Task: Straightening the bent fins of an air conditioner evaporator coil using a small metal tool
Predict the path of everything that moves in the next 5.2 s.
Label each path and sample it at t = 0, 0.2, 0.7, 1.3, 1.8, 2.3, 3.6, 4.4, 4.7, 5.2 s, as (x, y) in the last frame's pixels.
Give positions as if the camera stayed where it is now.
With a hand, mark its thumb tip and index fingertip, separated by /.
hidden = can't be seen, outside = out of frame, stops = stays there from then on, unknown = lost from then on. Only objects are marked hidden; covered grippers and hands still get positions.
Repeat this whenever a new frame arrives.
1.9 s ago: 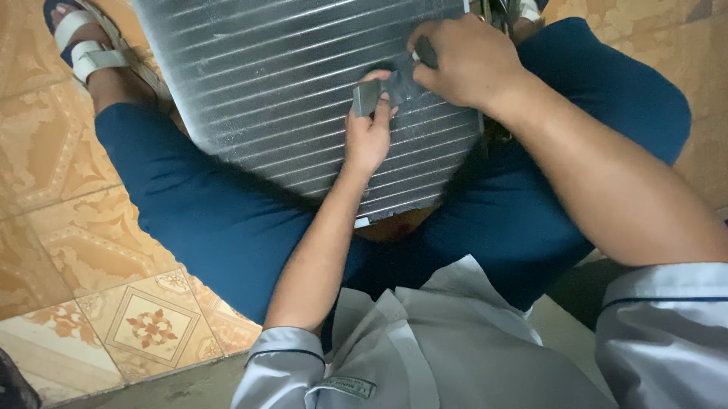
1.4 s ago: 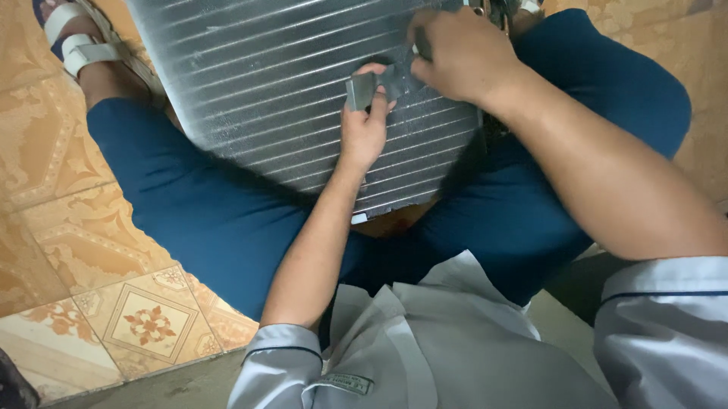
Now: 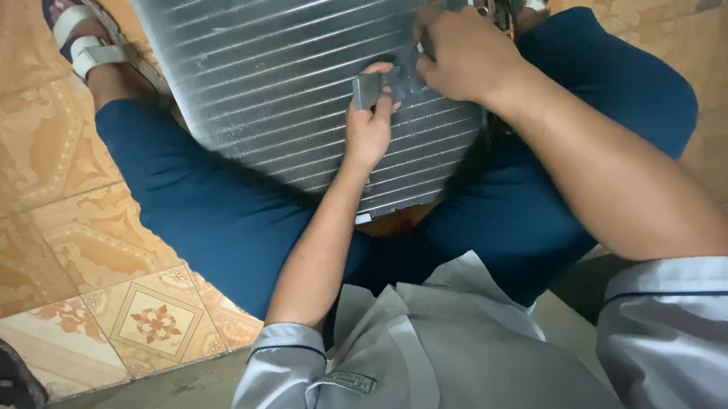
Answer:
metal strip with white tape band: (425, 43) (425, 44) (424, 46) (423, 52) (424, 55) (424, 56) stops
right hand: (430, 57)/(422, 36) (429, 56)/(422, 35) (432, 61)/(424, 39) (424, 64)/(424, 36) (430, 69)/(424, 39) (432, 73)/(425, 39) (433, 80)/(425, 41) (437, 78)/(428, 40) (433, 76)/(426, 40) (432, 74)/(429, 41)

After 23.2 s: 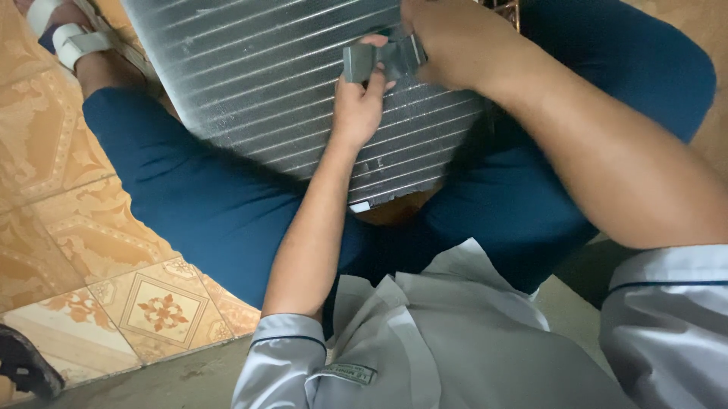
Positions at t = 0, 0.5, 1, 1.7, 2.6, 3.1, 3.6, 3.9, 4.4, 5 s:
plain flat metal strip: (366, 61) (363, 62) (366, 60) (367, 63) (362, 59) (323, 60) (313, 117) (188, 245) (79, 301) (355, 111)
metal strip with white tape band: (415, 50) (415, 49) (412, 51) (419, 45) (417, 47) (448, 11) outside (579, 3) outside (428, 39)
left hand: (380, 70)/(384, 41) (381, 68)/(382, 39) (383, 70)/(387, 41) (382, 71)/(383, 42) (379, 68)/(381, 39) (331, 63)/(322, 40) (304, 103)/(321, 96) (132, 282)/(166, 226) (50, 333)/outside (340, 123)/(355, 92)
right hand: (422, 72)/(416, 53) (420, 70)/(414, 53) (424, 73)/(410, 43) (432, 67)/(424, 43) (429, 74)/(426, 33) (453, 39)/outside (515, 15)/outside (578, 31)/outside (685, 23)/outside (448, 44)/(438, 19)

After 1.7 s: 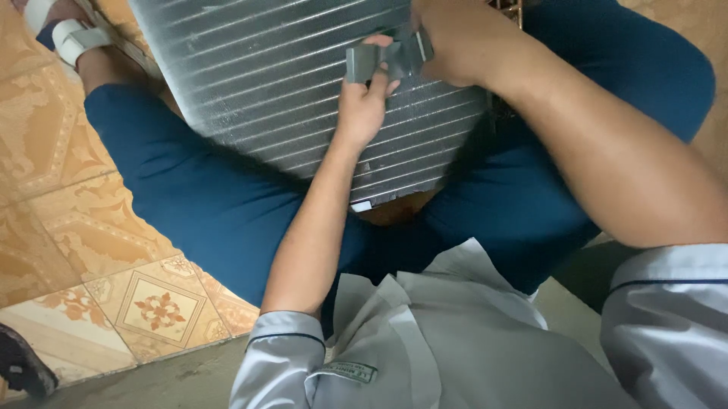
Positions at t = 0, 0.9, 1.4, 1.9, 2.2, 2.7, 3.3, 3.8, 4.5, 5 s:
plain flat metal strip: (370, 62) (365, 58) (326, 59) (317, 114) (193, 239) (81, 296) (358, 109) (384, 153) hidden hidden
metal strip with white tape band: (422, 45) (419, 47) (451, 11) outside (582, 4) (692, 1) (432, 39) (423, 44) (414, 56) (408, 56)
left hand: (384, 71)/(386, 42) (382, 68)/(384, 39) (334, 62)/(325, 39) (308, 101)/(325, 94) (138, 275)/(171, 220) (51, 328)/outside (343, 122)/(358, 90) (369, 141)/(380, 135) (395, 151)/(401, 145) (398, 150)/(408, 140)
right hand: (434, 67)/(427, 43) (432, 74)/(428, 34) (456, 40)/outside (518, 16)/outside (581, 32)/outside (686, 25)/outside (451, 44)/(441, 20) (443, 28)/(441, 27) (436, 52)/(439, 39) (429, 54)/(432, 36)

